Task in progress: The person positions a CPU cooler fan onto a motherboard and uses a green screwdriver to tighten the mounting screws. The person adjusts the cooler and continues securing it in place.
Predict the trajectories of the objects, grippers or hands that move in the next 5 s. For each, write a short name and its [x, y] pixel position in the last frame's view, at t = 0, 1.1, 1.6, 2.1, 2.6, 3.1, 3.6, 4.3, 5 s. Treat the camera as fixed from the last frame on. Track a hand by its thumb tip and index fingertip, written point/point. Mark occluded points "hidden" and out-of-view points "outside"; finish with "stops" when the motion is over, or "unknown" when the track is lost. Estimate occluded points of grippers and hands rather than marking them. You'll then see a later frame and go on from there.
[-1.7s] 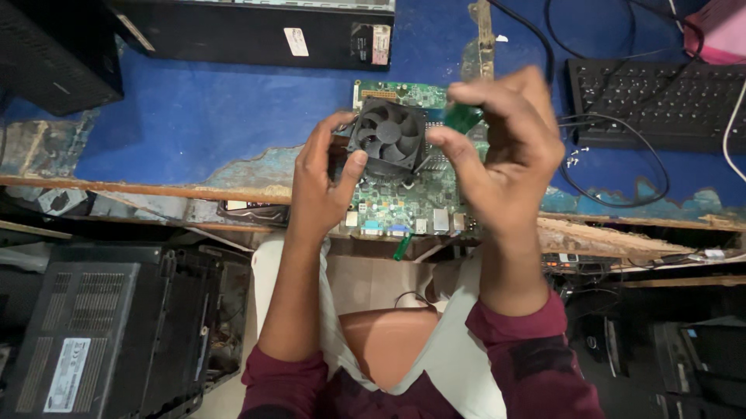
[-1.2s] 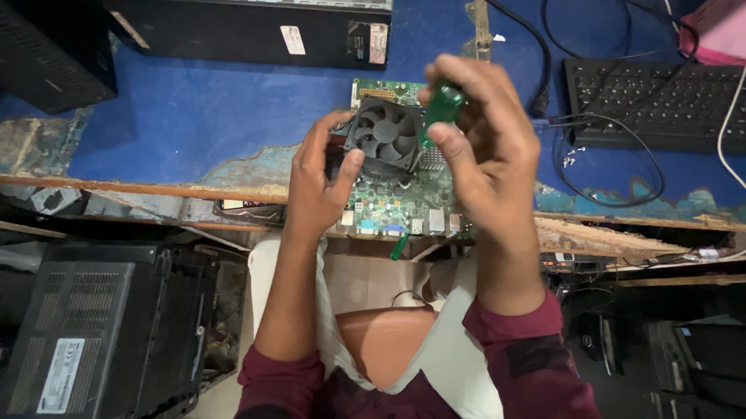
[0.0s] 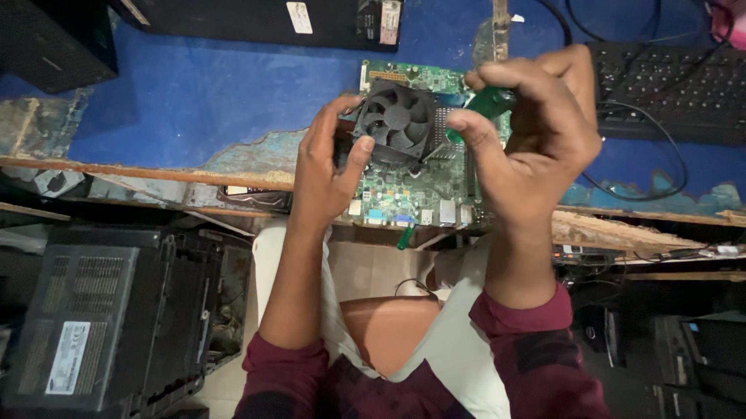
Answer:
green-handled screwdriver: [472, 116] [465, 114] [453, 109] [466, 118] [461, 108] [457, 109] [456, 121] [460, 126] [456, 120]
right hand: [450, 109]/[484, 55] [450, 109]/[483, 59] [450, 111]/[477, 56] [458, 111]/[482, 64] [468, 114]/[488, 60] [464, 119]/[487, 66] [460, 120]/[465, 73] [464, 123]/[480, 83] [455, 112]/[472, 63]

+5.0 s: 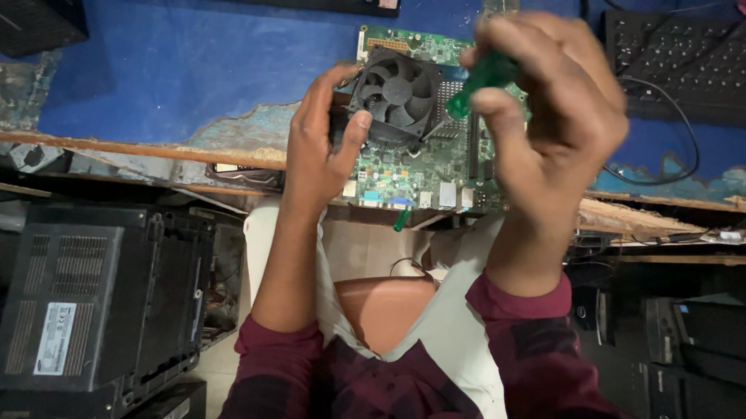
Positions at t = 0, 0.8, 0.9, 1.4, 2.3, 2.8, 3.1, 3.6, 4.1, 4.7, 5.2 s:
green-handled screwdriver: [471, 92] [477, 86] [471, 90] [469, 84] [461, 86] [608, 67] [620, 73] [558, 56] [672, 62] [732, 100] [514, 88]
green motherboard with cooler fan: [436, 126] [436, 125] [435, 124] [433, 125] [435, 130] [443, 129] [449, 137] [450, 149] [454, 144] stops
left hand: [365, 111]/[352, 70] [365, 110]/[353, 70] [366, 110]/[353, 70] [365, 110]/[352, 70] [365, 113]/[351, 74] [387, 200]/[364, 90] [370, 174]/[353, 81] [379, 137]/[358, 84] [483, 233]/[451, 169] [445, 244]/[426, 206] [452, 237]/[417, 197]
right hand: [471, 83]/[494, 24] [473, 70]/[506, 22] [468, 73]/[503, 35] [461, 94]/[489, 28] [460, 84]/[484, 34] [626, 58]/[704, 9] [642, 61]/[732, 18] [562, 50]/[634, 3] [709, 49]/outside [706, 70]/outside [482, 106]/[505, 97]

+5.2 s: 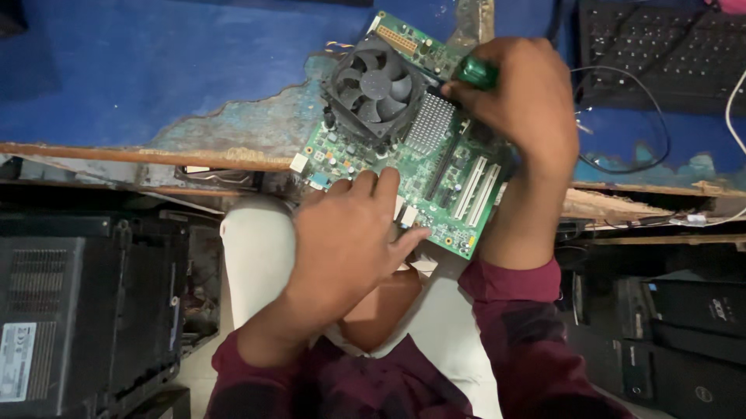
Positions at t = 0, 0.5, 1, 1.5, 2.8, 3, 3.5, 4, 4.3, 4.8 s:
green-handled screwdriver: [480, 73] [464, 88] [457, 94] [457, 126] [514, 84] [497, 80] [483, 76] [445, 27] [460, 34] [461, 23]
green motherboard with cooler fan: [417, 135] [413, 140] [390, 138] [392, 150] [384, 149] stops
left hand: [421, 235]/[383, 195] [398, 216]/[372, 195] [338, 193]/[319, 157] [314, 175]/[311, 128] [322, 122]/[306, 93] stops
right hand: [449, 94]/[472, 83] [459, 96]/[456, 76] [457, 105]/[452, 79] [448, 144]/[467, 125] [476, 90]/[576, 22] [457, 86]/[541, 17] [443, 79]/[520, 16] [430, 53]/[442, 4] [424, 61]/[441, 28] [427, 55]/[442, 24]

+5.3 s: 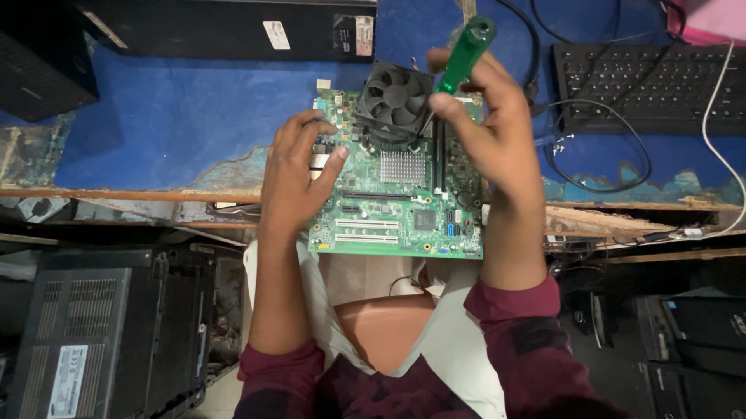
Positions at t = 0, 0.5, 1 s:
right hand: [431, 101]/[434, 68] [432, 98]/[444, 80] [436, 103]/[431, 80]

